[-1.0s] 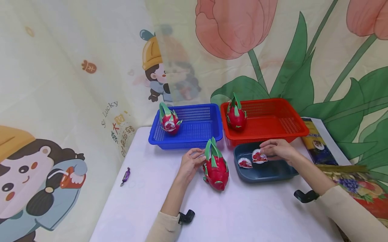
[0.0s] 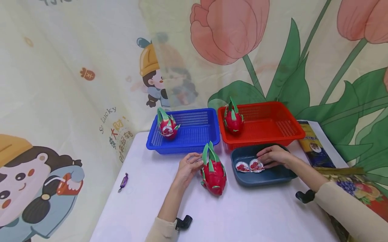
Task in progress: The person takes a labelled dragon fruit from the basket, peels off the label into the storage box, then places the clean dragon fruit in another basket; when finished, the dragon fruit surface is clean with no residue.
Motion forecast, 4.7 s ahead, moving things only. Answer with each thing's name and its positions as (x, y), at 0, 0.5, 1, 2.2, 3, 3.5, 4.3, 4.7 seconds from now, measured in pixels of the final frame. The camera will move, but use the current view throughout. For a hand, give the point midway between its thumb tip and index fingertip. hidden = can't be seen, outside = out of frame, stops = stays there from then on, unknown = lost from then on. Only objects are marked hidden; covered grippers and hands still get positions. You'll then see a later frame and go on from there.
red dragon fruit with green leaves: (213, 175) (214, 175) (214, 175) (213, 175) (213, 177) (213, 176) (232, 152) (244, 140)
left hand: (200, 159) (200, 159) (200, 159) (200, 158) (201, 158) (195, 153) (212, 150) (218, 148)
right hand: (258, 157) (260, 157) (253, 151) (216, 151) (217, 154) (215, 152) (237, 128) (250, 118)

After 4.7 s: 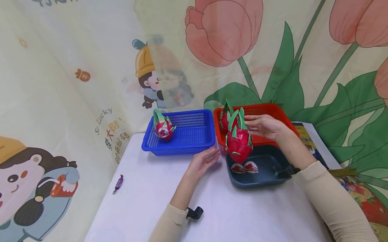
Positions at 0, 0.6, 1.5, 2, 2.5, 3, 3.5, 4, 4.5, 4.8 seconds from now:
red dragon fruit with green leaves: (239, 142) (249, 125) (251, 119) (248, 120) (247, 121) (247, 120) (243, 120) stops
left hand: (213, 150) (220, 146) (220, 142) (220, 142) (220, 142) (221, 143) (217, 148) (195, 152) (174, 151) (168, 152)
right hand: (245, 119) (255, 105) (258, 101) (256, 104) (254, 106) (253, 106) (258, 106) (243, 100) (225, 102) (216, 104)

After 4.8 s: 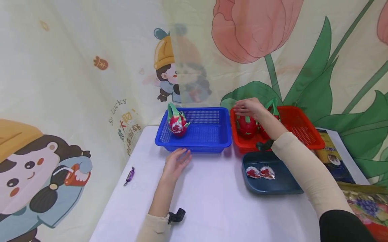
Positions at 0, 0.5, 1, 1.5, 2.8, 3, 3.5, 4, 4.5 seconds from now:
red dragon fruit with pale green leaves: (178, 124) (178, 124) (178, 124) (178, 124) (180, 125) (182, 124) (189, 122) (195, 124) (206, 136)
round red and white label: (177, 128) (177, 128) (177, 128) (177, 128) (179, 129) (182, 130) (187, 128) (194, 131) (205, 144)
left hand: (182, 149) (172, 149) (164, 147) stops
right hand: (235, 103) (217, 105) (199, 107) (187, 106) (179, 107) (184, 106) (191, 106) (199, 103) (209, 112)

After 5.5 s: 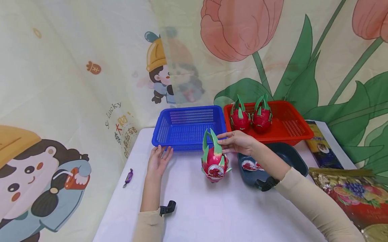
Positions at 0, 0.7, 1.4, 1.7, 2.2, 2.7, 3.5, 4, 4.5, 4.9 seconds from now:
red dragon fruit with pale green leaves: (215, 163) (212, 170) (215, 169) (215, 170) (216, 171) (214, 170) (215, 174) stops
round red and white label: (215, 171) (212, 177) (219, 175) (219, 177) (216, 182) (219, 176) stops
left hand: (158, 146) (158, 146) (190, 151) (204, 157) (209, 161) (205, 159) stops
right hand: (217, 140) (215, 148) (218, 145) (219, 147) (232, 156) (229, 170) (225, 170) stops

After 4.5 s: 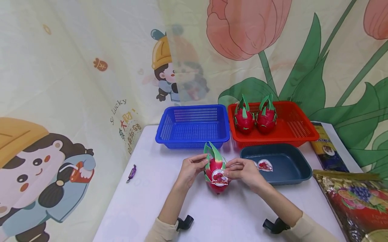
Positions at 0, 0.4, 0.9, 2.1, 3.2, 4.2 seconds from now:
round red and white label: (219, 177) (219, 177) (221, 175) (242, 155) (268, 152) (278, 160)
right hand: (225, 169) (225, 168) (226, 167) (247, 146) (269, 145) (280, 154)

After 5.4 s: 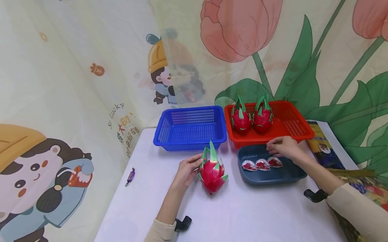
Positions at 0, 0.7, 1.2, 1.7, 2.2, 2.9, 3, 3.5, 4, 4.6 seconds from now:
red dragon fruit with pale green leaves: (213, 174) (212, 174) (213, 174) (212, 175) (214, 176) (228, 159) (231, 154) (250, 132) (266, 120) (276, 120)
left hand: (202, 158) (202, 158) (202, 158) (202, 159) (202, 158) (202, 149) (204, 148) (213, 145) (228, 144) (232, 141)
right hand: (267, 146) (228, 144) (216, 147) (213, 150) (214, 152) (233, 134) (237, 129) (262, 107) (283, 98) (295, 103)

